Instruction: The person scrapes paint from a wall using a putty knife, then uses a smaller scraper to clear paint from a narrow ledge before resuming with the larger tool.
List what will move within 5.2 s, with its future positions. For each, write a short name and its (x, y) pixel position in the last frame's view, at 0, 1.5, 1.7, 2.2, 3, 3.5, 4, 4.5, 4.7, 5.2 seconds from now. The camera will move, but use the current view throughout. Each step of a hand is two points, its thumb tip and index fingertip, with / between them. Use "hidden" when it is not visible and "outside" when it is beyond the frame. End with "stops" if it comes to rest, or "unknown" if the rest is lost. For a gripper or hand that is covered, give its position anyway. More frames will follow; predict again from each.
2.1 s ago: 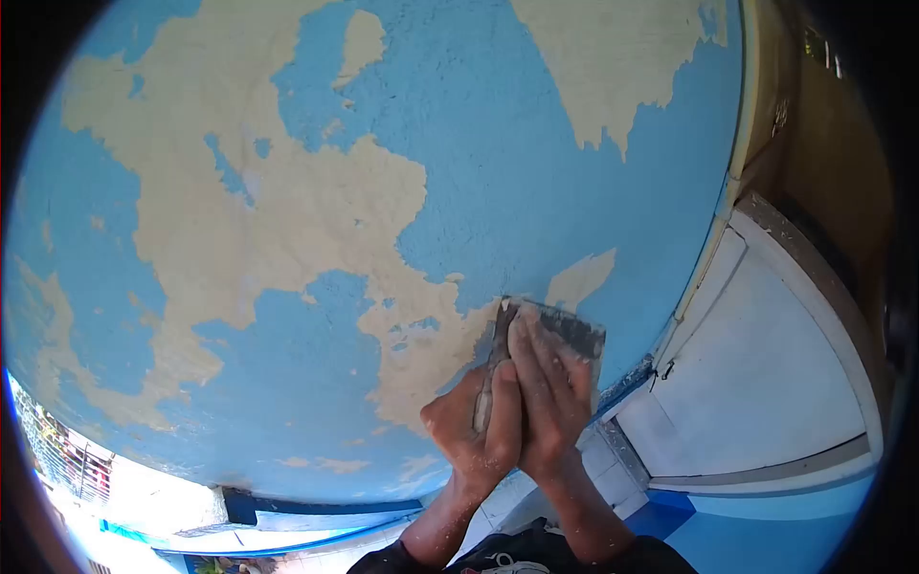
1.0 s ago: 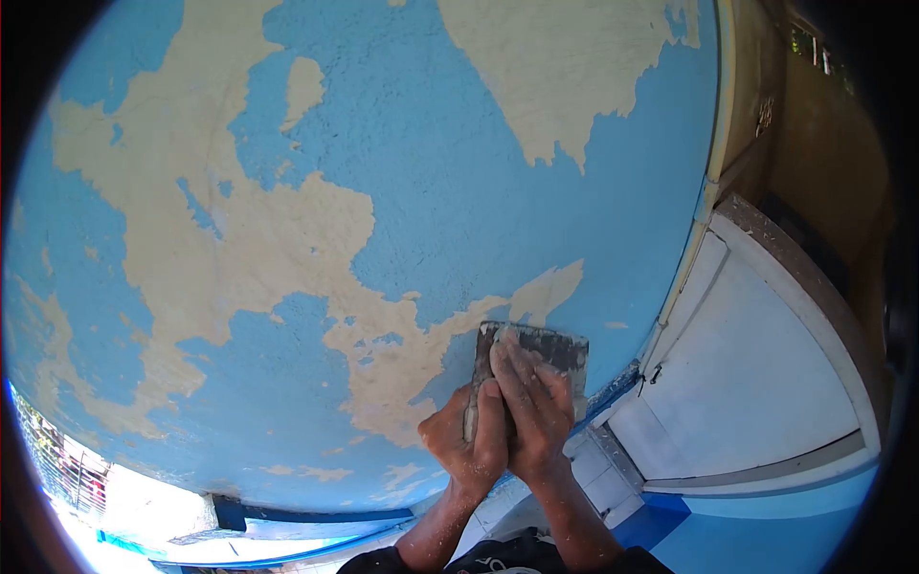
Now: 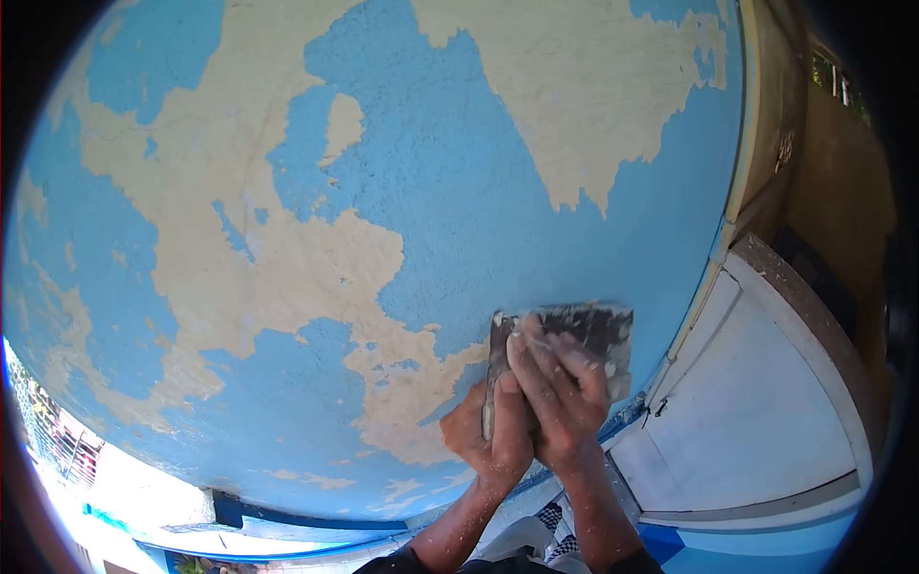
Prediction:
wide paint-stained metal scraper: (560, 362) (520, 401) (525, 382) (535, 391) (541, 435) (585, 484) (616, 397) (609, 342) (603, 338) (597, 356)
left hand: (500, 383)/(511, 381) (461, 414)/(475, 405) (467, 399)/(481, 390) (469, 405)/(487, 398) (504, 437)/(502, 431) (425, 442)/(416, 429) (150, 442)/(159, 454) (139, 448)/(161, 443) (124, 414)/(149, 411) (146, 454)/(172, 450)
right hand: (513, 382)/(515, 345) (470, 414)/(462, 379) (479, 405)/(471, 367) (487, 409)/(476, 369) (510, 440)/(517, 404) (588, 486)/(595, 474) (613, 381)/(630, 364) (599, 338)/(616, 330) (599, 337)/(611, 330) (590, 347)/(595, 338)

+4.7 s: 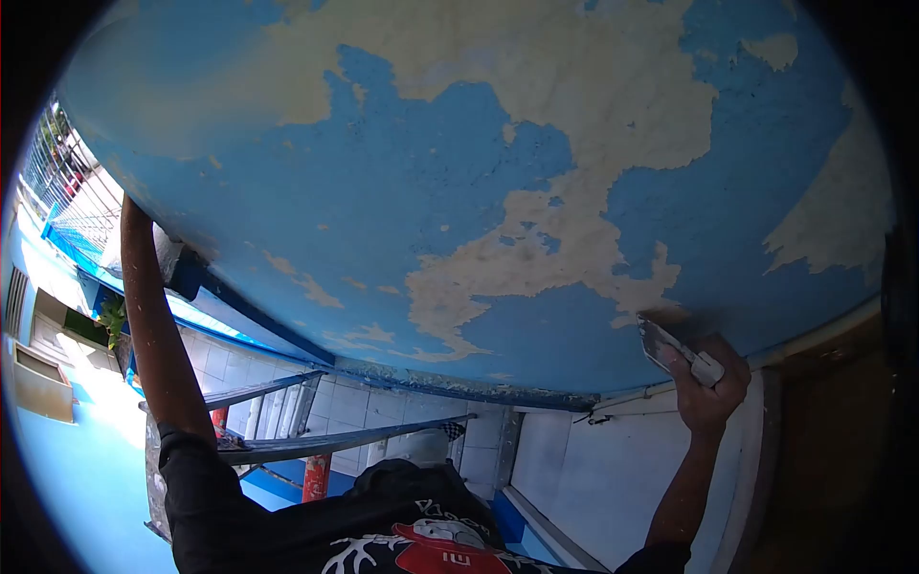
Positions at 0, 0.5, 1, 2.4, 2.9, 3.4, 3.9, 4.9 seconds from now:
wide paint-stained metal scraper: (676, 354) (659, 363) (647, 361) (512, 375) (463, 360) (532, 438) (539, 390) (526, 330)
left hand: (131, 130)/(161, 135) (130, 183)/(162, 187) (139, 168)/(168, 175) (149, 195)/(174, 209) (159, 125)/(181, 133) (153, 129)/(180, 127) (131, 140)/(154, 129) (441, 318)/(438, 344)
right hand: (673, 350)/(687, 355) (661, 351)/(668, 348) (649, 345)/(658, 354) (511, 375)/(516, 374) (467, 369)/(476, 366) (560, 423)/(577, 412) (610, 390)/(610, 413) (633, 324)/(647, 321)

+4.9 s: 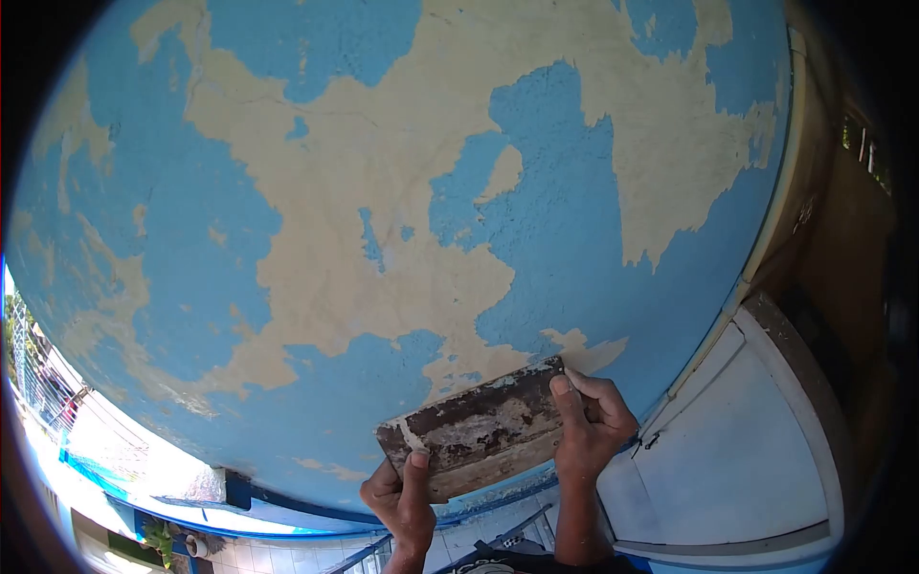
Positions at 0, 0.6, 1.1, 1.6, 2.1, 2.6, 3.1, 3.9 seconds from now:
wide paint-stained metal scraper: (477, 430) (463, 429) (451, 423) (409, 374) (418, 430) (440, 428) (456, 429) (458, 423)
left hand: (414, 450)/(427, 467) (394, 446)/(406, 450) (376, 437)/(391, 440) (322, 411)/(353, 429) (348, 439)/(363, 453) (377, 447)/(391, 464) (389, 444)/(403, 459) (395, 443)/(408, 456)
right hand: (557, 380)/(569, 369) (553, 383)/(560, 372) (544, 365)/(556, 353) (532, 292)/(540, 278) (513, 377)/(520, 367) (534, 376)/(540, 368) (547, 380)/(553, 371) (552, 373)/(560, 363)

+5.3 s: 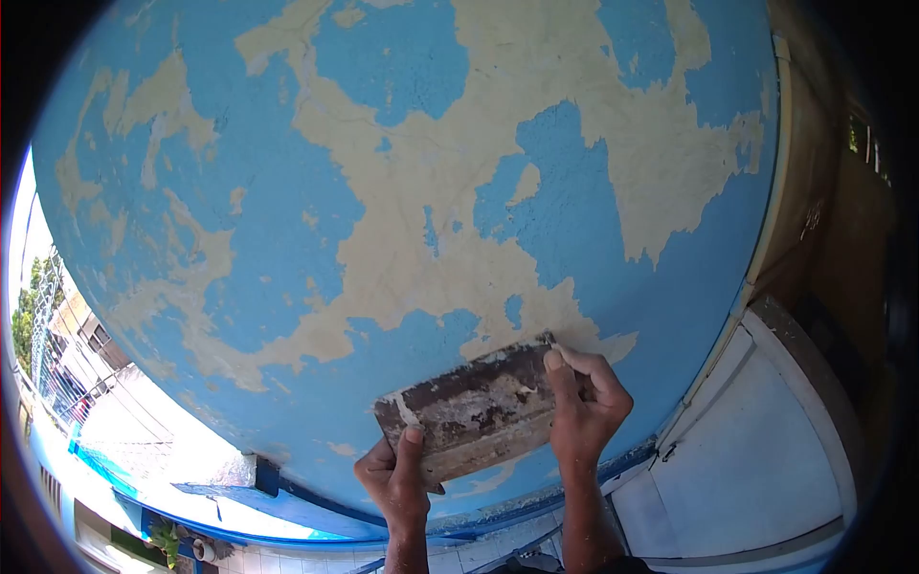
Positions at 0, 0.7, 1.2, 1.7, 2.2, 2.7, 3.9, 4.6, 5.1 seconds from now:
wide paint-stained metal scraper: (471, 410) (443, 379) (543, 363) (545, 370) (558, 403) (580, 388) (583, 359) (507, 373) (482, 372)
left hand: (402, 426)/(414, 445) (364, 405)/(388, 427) (482, 379)/(485, 410) (484, 393)/(492, 412) (510, 413)/(509, 427) (525, 406)/(527, 430) (519, 379)/(529, 407) (429, 383)/(446, 408) (401, 378)/(423, 409)
right hand: (555, 355)/(559, 345) (537, 316)/(538, 308) (625, 313)/(621, 309) (623, 323)/(623, 315) (626, 369)/(624, 363) (644, 337)/(641, 333) (655, 298)/(652, 298) (595, 312)/(596, 302) (582, 294)/(584, 290)

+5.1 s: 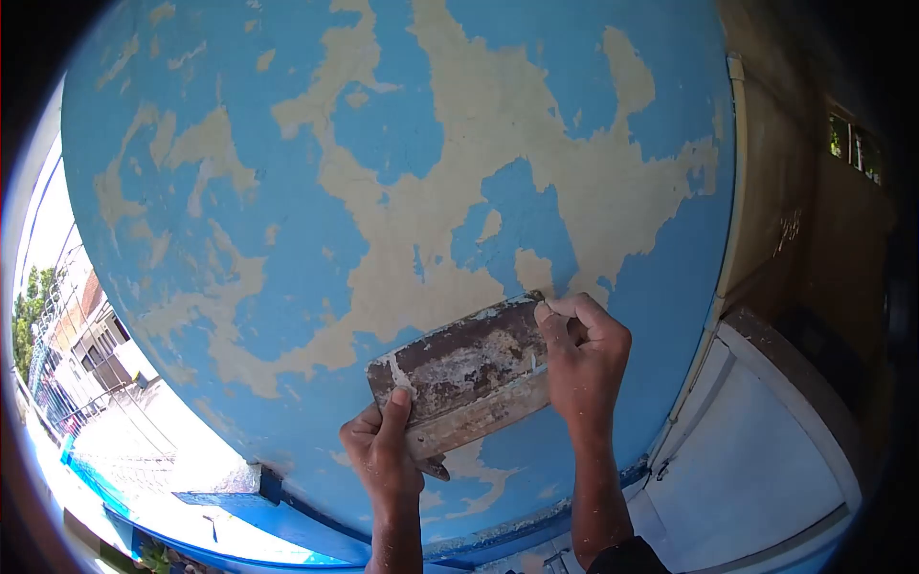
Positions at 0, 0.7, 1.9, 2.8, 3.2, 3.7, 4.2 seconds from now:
wide paint-stained metal scraper: (462, 376) (427, 336) (434, 286) (493, 323) (505, 359) (487, 315) (441, 244)
left hand: (397, 381)/(415, 409) (358, 357)/(381, 378) (358, 301)/(380, 345) (421, 335)/(437, 382) (443, 373)/(452, 415) (426, 338)/(442, 370) (354, 263)/(391, 298)
right hand: (543, 311)/(546, 307) (523, 265)/(522, 264) (535, 209)/(537, 207) (584, 257)/(583, 263) (582, 294)/(583, 295) (581, 244)/(581, 249) (539, 156)/(543, 165)

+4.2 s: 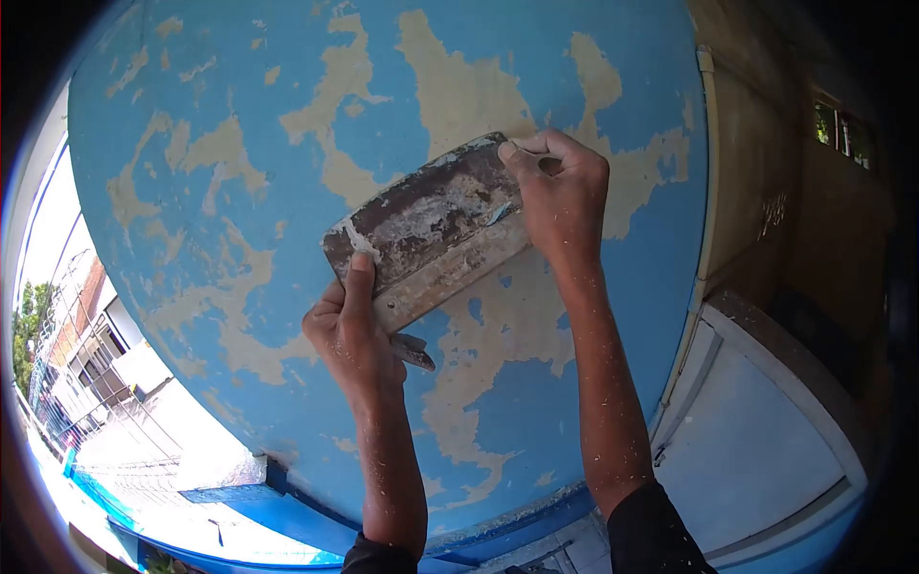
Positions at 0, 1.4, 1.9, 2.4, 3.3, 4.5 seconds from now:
wide paint-stained metal scraper: (429, 232) (485, 303) (426, 258) (406, 275) (456, 265) (467, 247)
left hand: (355, 250)/(387, 280) (430, 327)/(438, 371) (356, 283)/(382, 304) (328, 311)/(354, 315) (384, 278)/(406, 287) (393, 264)/(415, 281)
right hand: (512, 153)/(516, 161) (565, 230)/(564, 234) (509, 181)/(510, 190) (488, 205)/(493, 210) (543, 196)/(545, 203) (552, 171)/(553, 181)

